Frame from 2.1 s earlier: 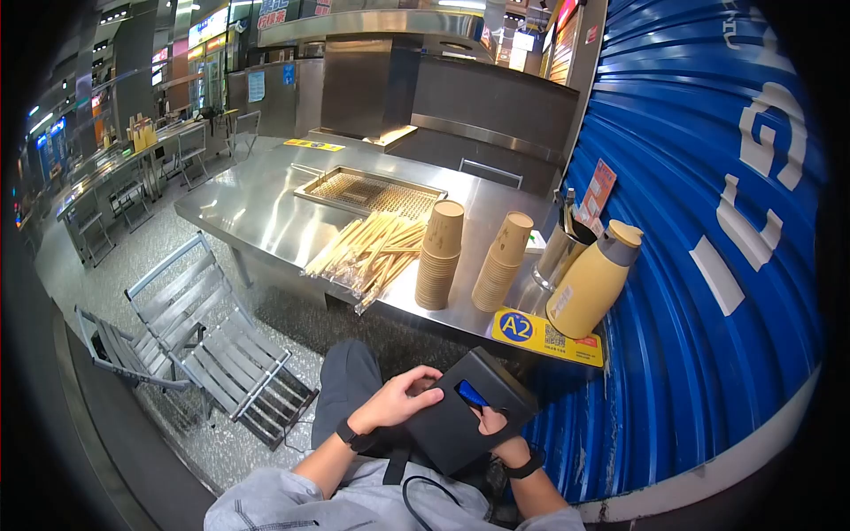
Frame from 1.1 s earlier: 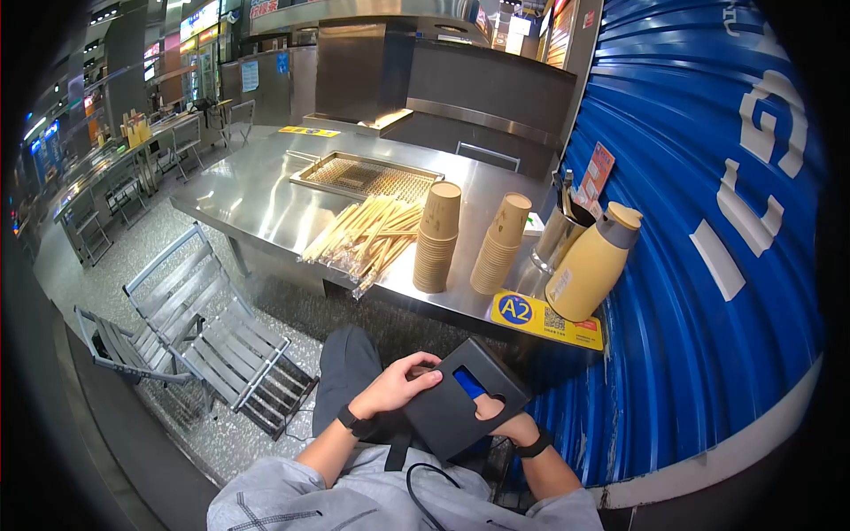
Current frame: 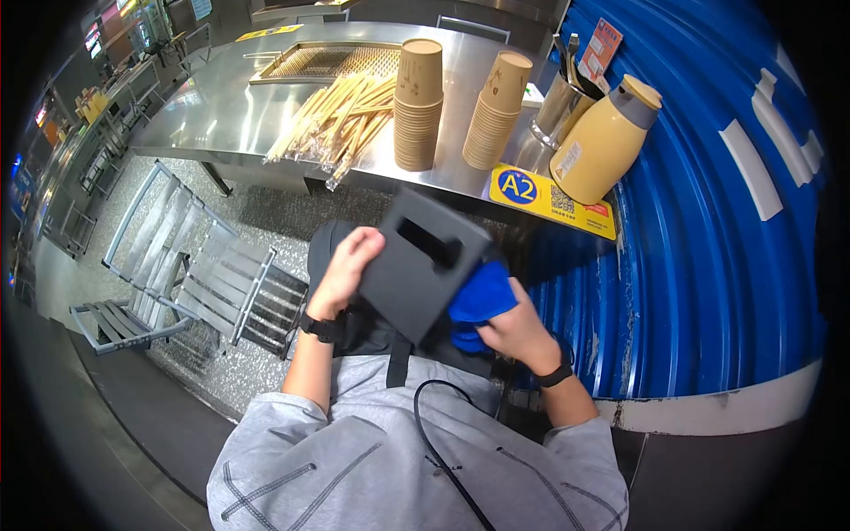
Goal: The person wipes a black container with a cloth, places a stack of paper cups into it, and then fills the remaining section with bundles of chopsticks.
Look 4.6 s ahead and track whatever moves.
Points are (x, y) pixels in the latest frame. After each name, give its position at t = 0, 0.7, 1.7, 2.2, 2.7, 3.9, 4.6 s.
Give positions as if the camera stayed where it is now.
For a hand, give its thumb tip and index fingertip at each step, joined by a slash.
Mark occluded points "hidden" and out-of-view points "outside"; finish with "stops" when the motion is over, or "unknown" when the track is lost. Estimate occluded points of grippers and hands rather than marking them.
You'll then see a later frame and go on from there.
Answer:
black divided container: (422, 263) (390, 231) (409, 246) (410, 237) (411, 240) (404, 246) (403, 247)
blue cloth: (481, 300) (514, 164) (468, 115) (468, 115) (468, 115) (468, 115) (464, 129)
stack of brown paper cups: (497, 112) (497, 112) (499, 107) (508, 112) (481, 114) (424, 208) (420, 205)
stack of brown paper cups: (418, 105) (418, 105) (418, 105) (418, 105) (418, 105) (425, 97) (448, 103)
left hand: (379, 237)/(384, 237) (339, 228)/(372, 224) (362, 227)/(387, 232) (365, 228)/(389, 235) (372, 229)/(398, 237) (359, 232)/(381, 232) (354, 230)/(378, 227)
right hand: (480, 324)/(468, 308) (529, 177)/(544, 160) (460, 145)/(500, 122) (470, 148)/(502, 124) (425, 183)/(445, 144) (397, 156)/(428, 120) (474, 157)/(503, 122)

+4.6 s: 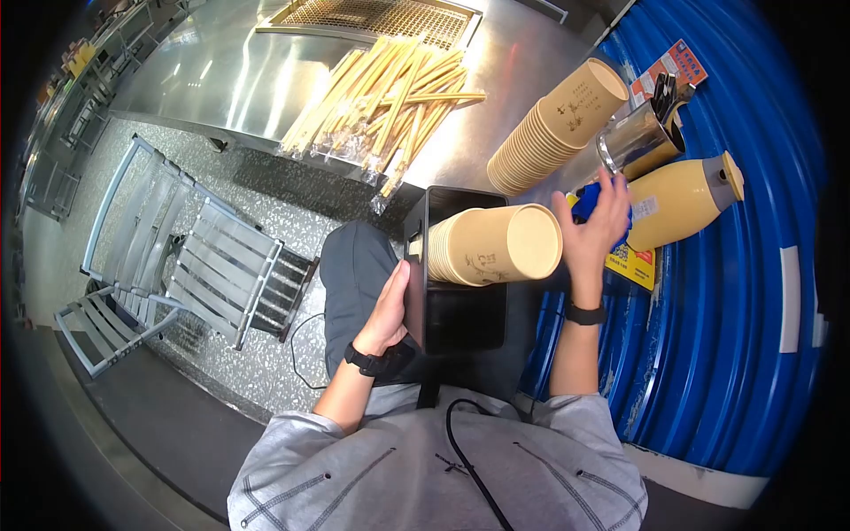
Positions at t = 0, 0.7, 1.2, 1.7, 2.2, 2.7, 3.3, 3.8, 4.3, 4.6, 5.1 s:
black divided container: (460, 289) (453, 293) (468, 337) (477, 319) (497, 333) (493, 324) (491, 316) (488, 308) (510, 298) (471, 276) (463, 257)
blue cloth: (598, 212) (624, 325) (597, 383) (567, 382) (578, 348) (565, 317) (542, 346) (538, 355) (659, 244) (609, 196) (609, 196)
stack of brown paper cups: (489, 247) (453, 259) (493, 266) (452, 253) (462, 276) (458, 266) (439, 265) (462, 247) (522, 222) (455, 208) (463, 194)
stack of brown paper cups: (555, 129) (555, 129) (555, 129) (555, 129) (555, 129) (555, 129) (555, 129) (555, 129) (555, 129) (555, 129) (593, 104)
left hand: (402, 262)/(428, 256) (419, 276)/(451, 269) (427, 316)/(470, 306) (413, 300)/(454, 285) (429, 317)/(472, 289) (419, 315)/(468, 286) (407, 310)/(460, 275) (420, 298)/(468, 275) (472, 271)/(514, 269) (416, 262)/(463, 250) (420, 247)/(440, 224)
right hand: (558, 198)/(602, 168) (631, 296)/(628, 277) (566, 336)/(565, 315) (519, 374)/(534, 358) (544, 342)/(555, 330) (546, 319)/(549, 302) (534, 360)/(538, 341) (542, 365)/(550, 355) (686, 238)/(685, 219) (569, 203)/(632, 174) (532, 154)/(566, 127)

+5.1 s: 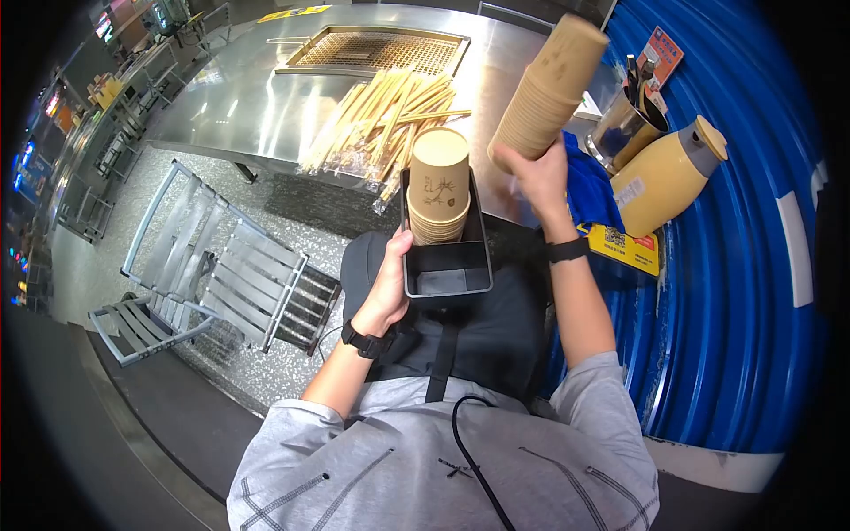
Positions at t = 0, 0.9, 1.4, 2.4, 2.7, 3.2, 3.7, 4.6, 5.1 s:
black divided container: (446, 242) (482, 202) (516, 166) (507, 158) (508, 161) (519, 153) (520, 152) (525, 155) (542, 150)
blue cloth: (588, 186) (588, 186) (588, 186) (533, 180) (534, 206) (567, 198) (545, 203) (546, 201) (566, 207)
stack of brown paper cups: (438, 186) (484, 130) (505, 101) (509, 100) (506, 104) (515, 105) (512, 103) (515, 107) (536, 119)
stack of brown paper cups: (547, 96) (521, 24) outside (510, 8) (508, 14) (529, 20) (525, 24) (530, 34) (556, 45)
left hand: (404, 230)/(428, 217) (450, 168)/(457, 169) (509, 140)/(483, 116) (495, 136)/(483, 111) (486, 133)/(467, 105) (505, 117)/(439, 87) (507, 136)/(465, 89) (515, 136)/(468, 89) (532, 159)/(468, 110)
right hand: (498, 148)/(529, 122) (501, 186)/(551, 127) (533, 177)/(550, 159) (559, 169)/(550, 161) (548, 197)/(546, 194) (599, 184)/(589, 180) (558, 186)/(558, 185) (560, 186)/(567, 183) (584, 194)/(583, 195)

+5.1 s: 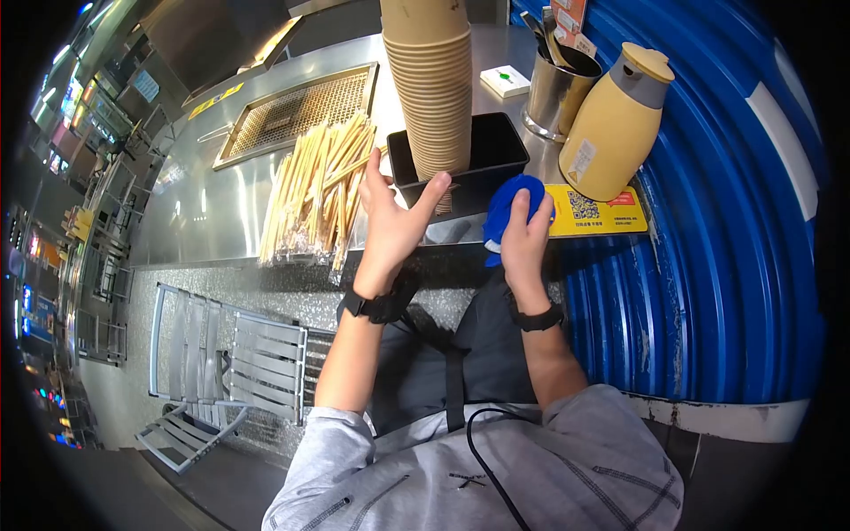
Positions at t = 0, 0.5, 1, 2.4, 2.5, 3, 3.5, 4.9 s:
blue cloth: (513, 210) (500, 185) (500, 178) (488, 240) (487, 241) (488, 242) (492, 180) (474, 195)
stack of brown paper cups: (428, 46) (428, 51) (421, 44) (419, 42) (419, 42) (419, 41) (437, 49) (450, 44)
left hand: (448, 183)/(373, 156) (402, 150)/(399, 131) (403, 150)/(397, 133) (299, 182)/(350, 191) (308, 172)/(360, 165) (386, 130)/(379, 124) (404, 153)/(405, 142) (439, 162)/(417, 147)
right hand: (524, 191)/(528, 187) (501, 167)/(521, 165) (503, 154)/(516, 153) (493, 212)/(488, 201) (493, 213)/(487, 203) (496, 212)/(489, 205) (499, 150)/(499, 147) (465, 183)/(486, 186)

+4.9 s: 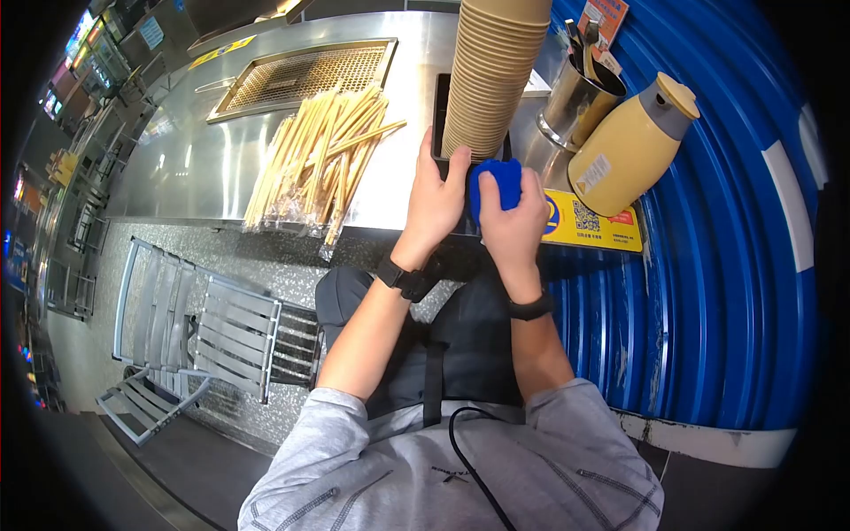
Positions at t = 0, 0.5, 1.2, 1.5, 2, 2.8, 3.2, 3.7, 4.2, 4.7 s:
black divided container: (471, 153) (472, 149) (455, 131) (455, 126) (460, 139) (497, 144) (509, 146) (514, 140) stops
blue cloth: (493, 189) (494, 184) (435, 205) (437, 151) (454, 213) (332, 251) (197, 184) (218, 166) stops
stack of brown paper cups: (478, 119) (477, 121) (478, 111) (478, 104) (486, 106) (537, 113) (557, 111) stops
stack of brown paper cups: (502, 32) (504, 23) (506, 8) (506, 0) (511, 3) (575, 15) (609, 29) (605, 22) stops
left hand: (464, 148)/(437, 129) (462, 151)/(430, 132) (417, 181)/(408, 167) (444, 142)/(417, 129) (449, 190)/(429, 193) (278, 213)/(302, 234) (182, 155)/(187, 160) (278, 142)/(263, 139) (334, 152)/(319, 154) (333, 158)/(312, 138)
right hand: (488, 174)/(506, 181) (489, 173)/(503, 177) (511, 165)/(525, 140) (457, 156)/(518, 114) (461, 154)/(515, 116) (521, 169)/(551, 128) (540, 168)/(565, 126) (518, 209)/(555, 178) (365, 133)/(369, 143) (388, 158)/(396, 152)

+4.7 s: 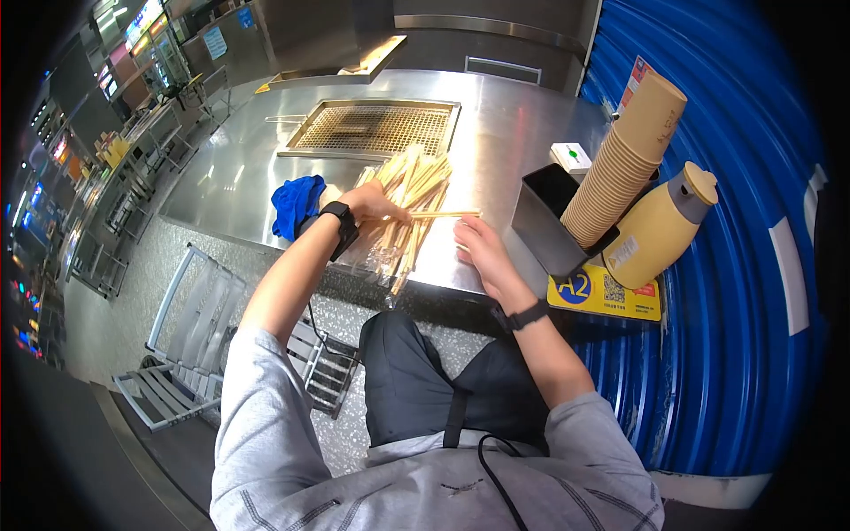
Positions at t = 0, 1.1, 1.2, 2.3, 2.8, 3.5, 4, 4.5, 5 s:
stack of brown paper cups: (598, 206) (594, 188) stops
stack of brown paper cups: (643, 127) (632, 110) stops
bundle of wrapped chopsticks: (396, 199) (381, 152) (361, 132) (494, 176) (495, 192) (503, 193) (496, 194) (501, 190) (510, 200)
left hand: (405, 218)/(385, 194) (373, 186)/(364, 158) (357, 167)/(346, 138) (529, 221)/(498, 175) (528, 208)/(507, 174) (533, 205)/(496, 155) (538, 195)/(494, 144) (542, 184)/(487, 110) (538, 183)/(528, 150)
right hand: (457, 228)/(461, 220) (593, 241)/(600, 231) (595, 239)/(601, 226) (469, 250)/(481, 215) (466, 245)/(478, 211) (465, 244)/(486, 196) (464, 240)/(492, 194) (477, 218)/(492, 205) (477, 226)/(498, 195)

